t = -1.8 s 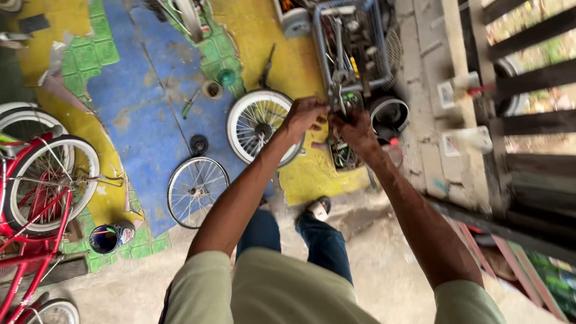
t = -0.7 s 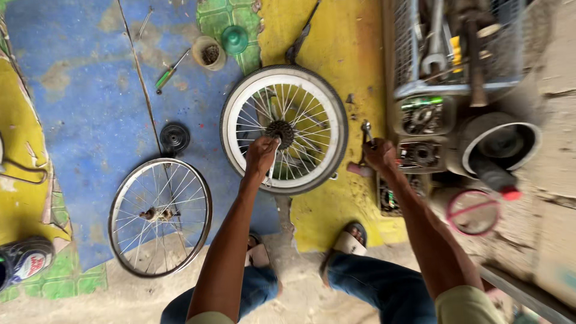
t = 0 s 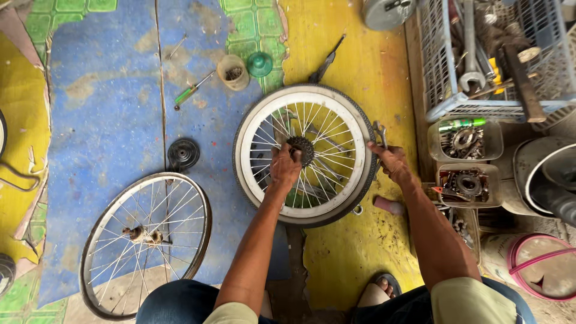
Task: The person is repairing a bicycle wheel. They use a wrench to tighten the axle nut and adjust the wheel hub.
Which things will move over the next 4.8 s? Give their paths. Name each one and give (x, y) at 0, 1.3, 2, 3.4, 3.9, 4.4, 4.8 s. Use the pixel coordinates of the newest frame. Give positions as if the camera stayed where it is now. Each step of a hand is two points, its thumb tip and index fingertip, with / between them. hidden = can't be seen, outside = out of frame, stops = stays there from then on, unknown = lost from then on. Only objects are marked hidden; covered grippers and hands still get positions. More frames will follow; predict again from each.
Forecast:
white-rimmed bicycle wheel with tire: (305, 154) (235, 151) (230, 145) (227, 147) (230, 146) (234, 147) (227, 146)
small silver combination wrench: (383, 140) (284, 130) (270, 180) (257, 169) (262, 125) (279, 140) (327, 171)
left hand: (302, 146)/(290, 140) (207, 138)/(211, 156) (202, 141)/(210, 139) (207, 141)/(207, 153) (212, 139)/(207, 156) stops
right hand: (363, 138)/(371, 147) (278, 119)/(279, 133) (263, 159)/(260, 172) (248, 157)/(247, 164) (279, 139)/(263, 138) (288, 147)/(280, 144) (316, 171)/(324, 168)

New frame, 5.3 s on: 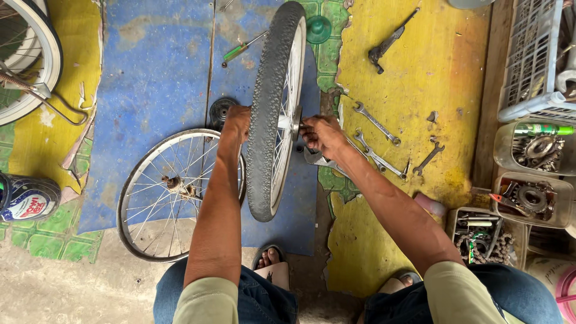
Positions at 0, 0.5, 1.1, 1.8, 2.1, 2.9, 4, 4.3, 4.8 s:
small silver combination wrench: (386, 164) (386, 164) (388, 162) (342, 145) (312, 158) (304, 153) (303, 141) (303, 97) (315, 106)
right hand: (299, 114)/(296, 119) (301, 116)/(304, 117) (377, 153)/(381, 150) (325, 133)/(325, 134) (306, 139)/(304, 145) (304, 127)/(303, 135) (284, 138)/(286, 126) (305, 113)/(295, 110) (318, 134)/(316, 131)

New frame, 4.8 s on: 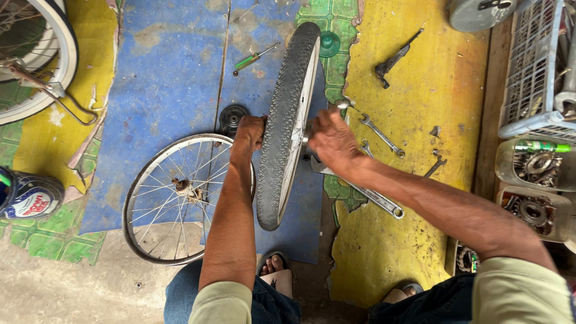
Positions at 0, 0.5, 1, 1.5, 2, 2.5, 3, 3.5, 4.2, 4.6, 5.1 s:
small silver combination wrench: (329, 117) (337, 157) (319, 161) (314, 161) (326, 137) (321, 115) (341, 146) (317, 156) (330, 113) (326, 135) (324, 153)
left hand: (270, 109)/(265, 128) (268, 112)/(264, 131) (264, 113)/(262, 130) (263, 115)/(261, 132) (262, 116)/(261, 133) (261, 116)/(261, 132) (259, 115)/(261, 131) stops
right hand: (329, 144)/(327, 141) (321, 153)/(319, 155) (307, 144)/(299, 149) (305, 142)/(297, 150) (318, 140)/(314, 137) (326, 133)/(313, 130) (330, 151)/(324, 149) (303, 146)/(298, 147) (329, 135)/(315, 133) (315, 134)/(315, 139) (305, 136)/(303, 148)

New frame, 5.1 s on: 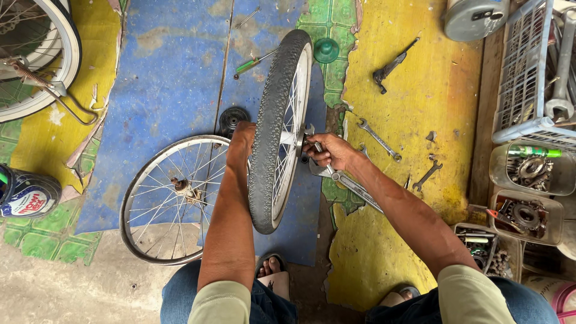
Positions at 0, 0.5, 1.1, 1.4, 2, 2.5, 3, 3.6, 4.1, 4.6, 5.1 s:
white-rimmed bicycle wheel with tire: (280, 131) (280, 131) (281, 130) (281, 129) (278, 130) (274, 130) (273, 129) (278, 130) (274, 144) (275, 154) (277, 157)
small silver combination wrench: (322, 153) (320, 154) (323, 151) (323, 149) (319, 152) (318, 146) (317, 149) (323, 147) (362, 177) (368, 186) (368, 186)
left hand: (255, 115)/(261, 127) (254, 119)/(261, 129) (255, 117)/(264, 126) (253, 117)/(264, 124) (246, 122)/(262, 124) (244, 122)/(262, 122) (243, 122)/(261, 121) (254, 123)/(268, 124) (256, 126)/(268, 127) (260, 126)/(270, 127) unknown
right hand: (304, 136)/(303, 148) (301, 136)/(303, 146) (303, 132)/(304, 141) (301, 140)/(304, 139) (300, 131)/(303, 141) (296, 136)/(298, 134) (298, 133)/(300, 137) (304, 135)/(305, 134) (353, 163)/(354, 161) (332, 249)/(322, 244) (339, 256)/(326, 248)

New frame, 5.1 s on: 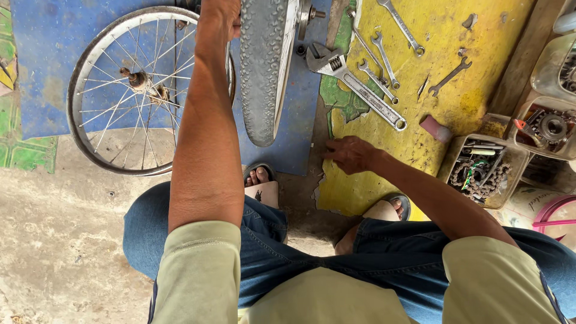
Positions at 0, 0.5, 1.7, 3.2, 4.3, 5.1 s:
white-rimmed bicycle wheel with tire: (264, 33) (266, 37) (261, 10) outside outside outside
large adjustable wrench: (356, 86) (356, 86) (356, 86) (444, 56) (439, 61) (439, 61)
small dark axle nut: (301, 50) (301, 50) (301, 50) (301, 50) (299, 51) (310, 40)
right hand: (334, 163)/(320, 155) (319, 165)/(316, 153) (342, 85)/(354, 59) (426, 31)/(445, 28) (296, 51)/(295, 37) (303, 40)/(296, 24)

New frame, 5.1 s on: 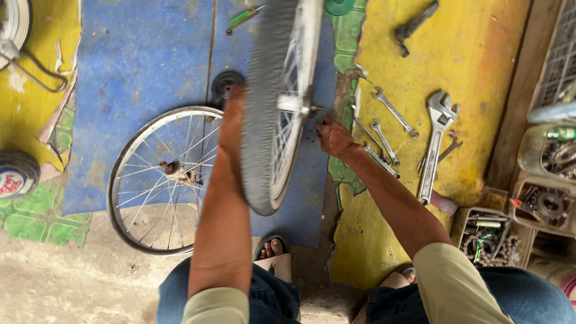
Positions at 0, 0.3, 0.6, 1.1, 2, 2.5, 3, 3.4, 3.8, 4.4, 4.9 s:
white-rimmed bicycle wheel with tire: (281, 101) (301, 96) (302, 106) (292, 106) (287, 102) (283, 101) (285, 102) (273, 104) (270, 103) stops
small dark axle nut: (320, 129) (324, 129) (328, 129) (337, 129) (323, 140) (316, 111) (316, 110) (316, 110) (312, 110) (308, 111) (314, 111)
left hand: (269, 110)/(269, 101) (269, 105)/(269, 94) (269, 112)/(268, 92) (277, 87)/(275, 94) (265, 85)/(274, 93) (253, 92)/(263, 97) (248, 94)/(259, 96) (241, 96)/(253, 98) (237, 95)/(249, 96) (234, 93)/(248, 92) (232, 94)/(248, 92)
right hand: (313, 131)/(307, 118) (306, 129)/(297, 119) (304, 122)/(293, 114) (330, 133)/(323, 117) (314, 132)/(316, 119) (314, 99)/(310, 116) (310, 106)/(309, 115) (309, 115)/(304, 104) (307, 103)/(304, 113) (301, 102)/(300, 110) (300, 117)/(303, 95)

